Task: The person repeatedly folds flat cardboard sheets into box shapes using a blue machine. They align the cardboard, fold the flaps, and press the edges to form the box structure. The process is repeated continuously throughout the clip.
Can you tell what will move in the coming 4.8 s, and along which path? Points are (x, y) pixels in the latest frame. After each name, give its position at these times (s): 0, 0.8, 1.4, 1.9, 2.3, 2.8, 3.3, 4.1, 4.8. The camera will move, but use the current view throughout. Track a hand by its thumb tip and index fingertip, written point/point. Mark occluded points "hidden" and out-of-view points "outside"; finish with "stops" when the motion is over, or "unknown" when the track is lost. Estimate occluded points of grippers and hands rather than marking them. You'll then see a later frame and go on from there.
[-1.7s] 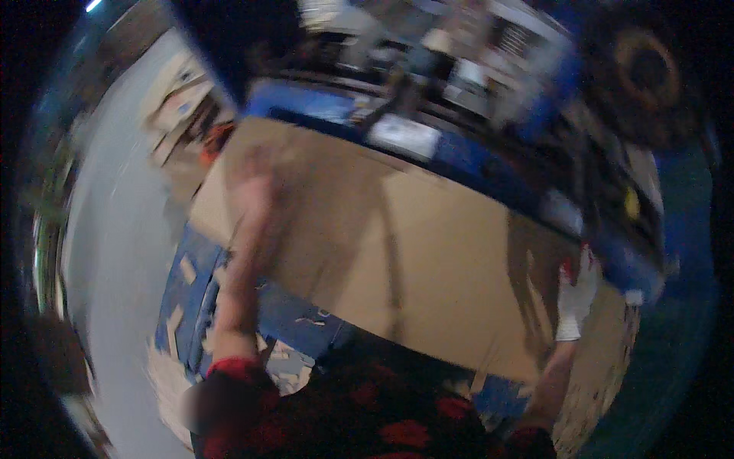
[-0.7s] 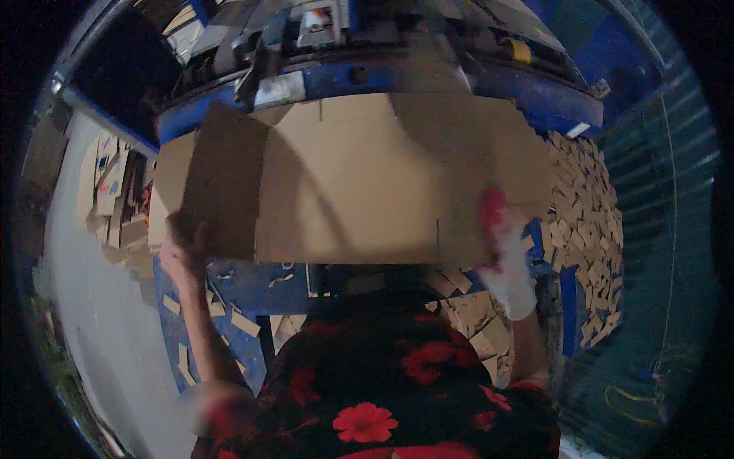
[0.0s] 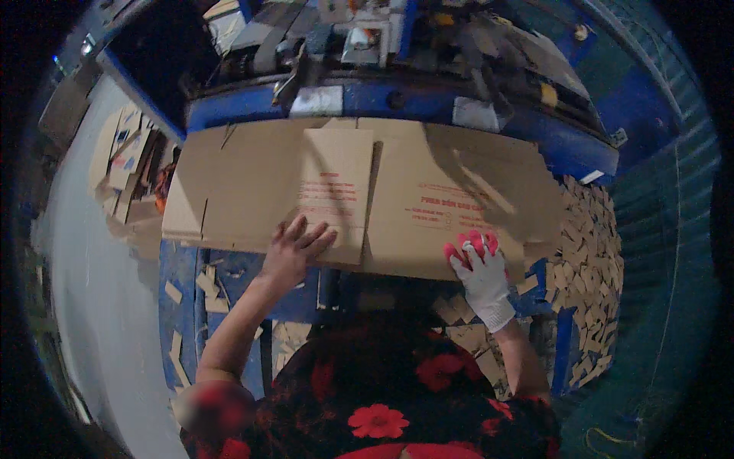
brown cardboard box blank: (396, 201) (390, 81) hidden hidden hidden hidden hidden hidden hidden
brown cardboard box blank: (258, 184) (258, 184) (341, 193) (372, 184) (371, 187) (381, 229) (375, 230) (389, 77) hidden
brown cardboard box blank: hidden hidden hidden hidden hidden (349, 143) (349, 143) (349, 143) (319, 199)
left hand: (309, 254)/(330, 230) (324, 95)/(333, 71) (186, 216)/(171, 216) (172, 214)/(155, 211) (162, 206)/(169, 199) (191, 263)/(183, 245) (277, 255)/(280, 224) (328, 92)/(330, 74) (195, 229)/(175, 231)
right hand: (469, 275)/(452, 253) (462, 110)/(440, 90) (520, 247)/(535, 223) (548, 253)/(557, 251) (561, 240)/(556, 221) (588, 274)/(590, 252) (445, 295)/(434, 270) (459, 115)/(442, 99) (540, 247)/(565, 235)

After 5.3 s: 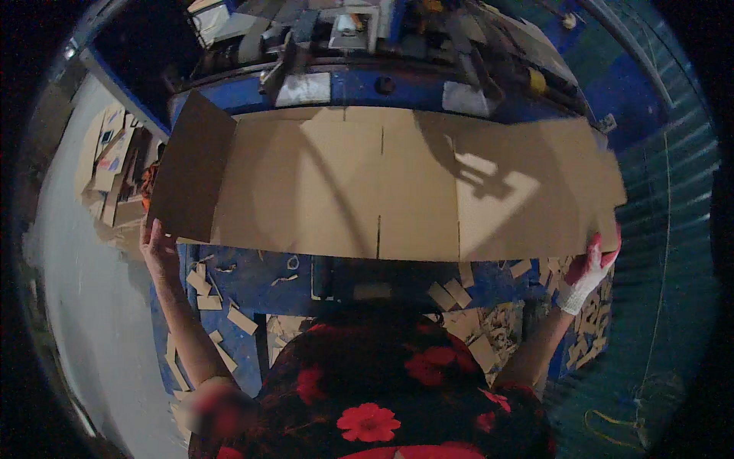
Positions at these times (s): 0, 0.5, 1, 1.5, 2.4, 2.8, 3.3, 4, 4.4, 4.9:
brown cardboard box blank: (378, 189) (341, 207) (393, 95) (354, 28) hidden hidden hidden hidden hidden hidden
brown cardboard box blank: hidden (350, 185) (350, 185) (350, 185) (356, 171) (373, 171) (378, 197) (385, 127) (386, 55) hidden
brown cardboard box blank: hidden hidden hidden hidden hidden hidden hidden (365, 193) (365, 193) (380, 183)
left hand: (162, 219)/(160, 209) (250, 241)/(254, 208) (292, 151)/(295, 117) (317, 68)/(314, 49) (149, 214)/(132, 210) (146, 202)/(139, 192) (214, 241)/(205, 218) (295, 167)/(296, 129) (299, 69)/(298, 53) (159, 226)/(143, 227)
right hand: (593, 240)/(604, 226) (428, 255)/(411, 236) (449, 169)/(431, 151) (445, 76)/(433, 54) (536, 225)/(537, 222) (557, 216)/(562, 209) (510, 249)/(523, 235) (475, 186)/(465, 166) (454, 92)/(449, 73) (529, 234)/(559, 234)

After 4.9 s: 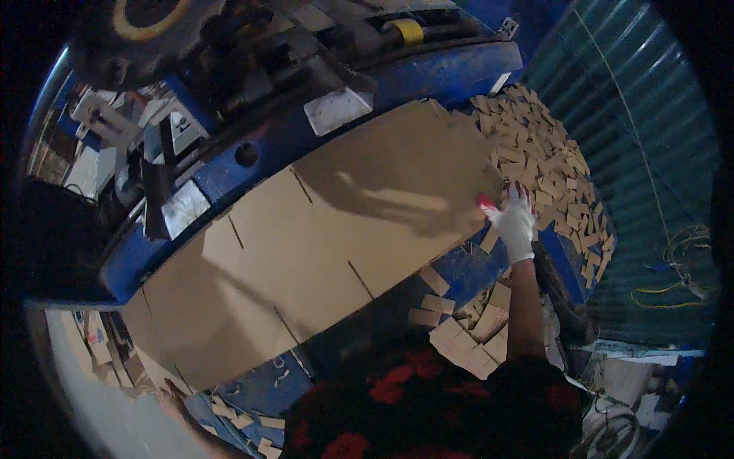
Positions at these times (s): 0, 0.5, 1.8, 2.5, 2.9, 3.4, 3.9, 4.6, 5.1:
brown cardboard box blank: (304, 247) (284, 257) (295, 295) (259, 177) (203, 117) hidden hidden hidden hidden
brown cardboard box blank: hidden hidden (318, 263) (318, 263) (318, 263) (324, 274) (305, 260) (319, 249) (285, 188)
left hand: (165, 379)/(155, 386) (150, 378)/(149, 383) (243, 373)/(218, 350) (203, 261)/(189, 237) (189, 199)/(179, 177) (215, 393)/(210, 393) (237, 381)/(202, 370) (275, 359)/(274, 334) (221, 292)/(215, 265)
right hand: (480, 205)/(512, 183) (493, 192)/(502, 175) (400, 316)/(371, 305) (348, 189)/(322, 183) (303, 114)/(290, 91) (515, 216)/(535, 201) (412, 300)/(394, 283) (393, 282)/(380, 273) (355, 207)/(330, 201)

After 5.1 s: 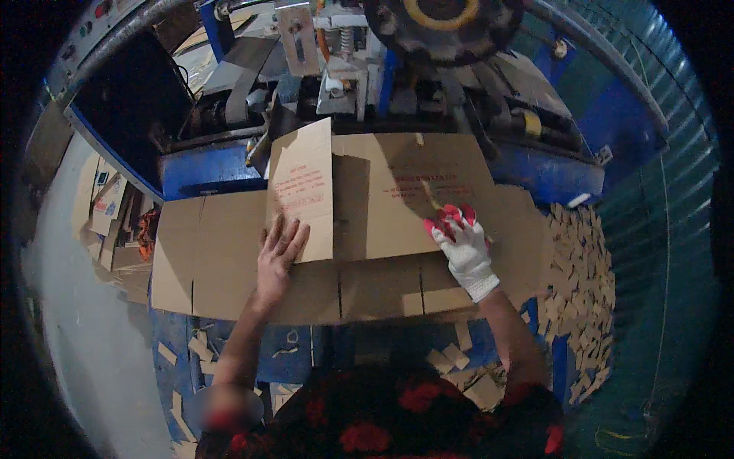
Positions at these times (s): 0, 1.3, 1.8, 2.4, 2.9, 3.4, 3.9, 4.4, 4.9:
brown cardboard box blank: (350, 287) (350, 287) (356, 244) (353, 248) (325, 235) (328, 237) (308, 226) (313, 231) (342, 224)
left hand: (292, 247)/(302, 223) (109, 50)/(105, 39) unknown
right hand: (445, 242)/(431, 228) (520, 296)/(539, 288) (505, 286)/(526, 284) (501, 272)/(523, 279) (511, 280)/(521, 267) (461, 262)/(475, 227) (439, 251)/(443, 217) (549, 257)/(567, 246) (519, 274)/(520, 257)

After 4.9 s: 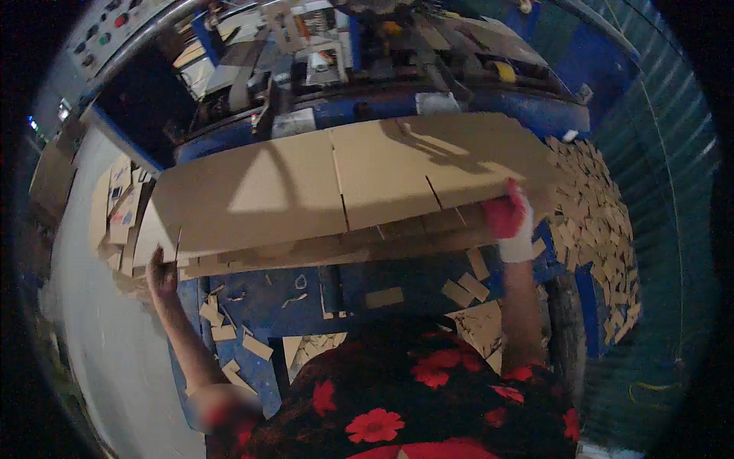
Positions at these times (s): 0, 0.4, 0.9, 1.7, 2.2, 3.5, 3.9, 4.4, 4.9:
brown cardboard box blank: (344, 181) (379, 220) (383, 215) (362, 77) hidden hidden hidden hidden hidden
brown cardboard box blank: (350, 247) (350, 247) (350, 247) (350, 247) (385, 223) (358, 174) (362, 109) hidden hidden
brown cardboard box blank: hidden hidden hidden hidden hidden (350, 248) (350, 248) (367, 188) (397, 224)
left hand: (159, 250)/(161, 242) (180, 283)/(179, 270) (282, 250)/(278, 210) (286, 124)/(287, 107) (180, 268)/(163, 267) (278, 235)/(274, 200) (294, 146)/(297, 117) (200, 213)/(192, 201) (210, 275)/(197, 272)
right hand: (515, 187)/(512, 173) (559, 221)/(561, 209) (472, 241)/(445, 215) (427, 102)/(426, 87) (517, 262)/(542, 232) (457, 217)/(432, 195) (434, 131)/(416, 116) (482, 163)/(494, 137) (582, 239)/(580, 235)

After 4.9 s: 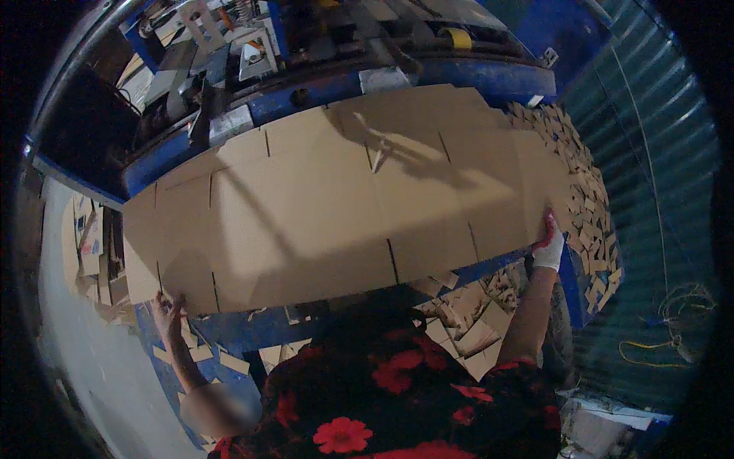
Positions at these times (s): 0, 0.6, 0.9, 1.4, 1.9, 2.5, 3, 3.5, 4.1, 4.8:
brown cardboard box blank: (350, 218) (320, 231) (315, 178) (296, 84) (290, 68) hidden hidden hidden hidden hidden
brown cardboard box blank: hidden (303, 200) (303, 200) (303, 200) (303, 200) (308, 198) (338, 208) (337, 207) (314, 129) hidden
left hand: (176, 297)/(165, 295) (217, 285)/(196, 258) (236, 236)/(224, 197) (228, 131)/(225, 114) (178, 225)/(163, 217) (164, 288)/(144, 297) (141, 289)/(131, 287) (210, 278)/(179, 262) (236, 186)/(230, 157) (197, 180)/(186, 165)
right hand: (555, 211)/(552, 206) (408, 268)/(392, 245) (413, 199)/(386, 181) (375, 101)/(357, 90) (427, 134)/(424, 107) (484, 200)/(524, 175) (548, 205)/(567, 194) (410, 252)/(390, 235) (369, 153)/(348, 140) (399, 102)/(395, 71)

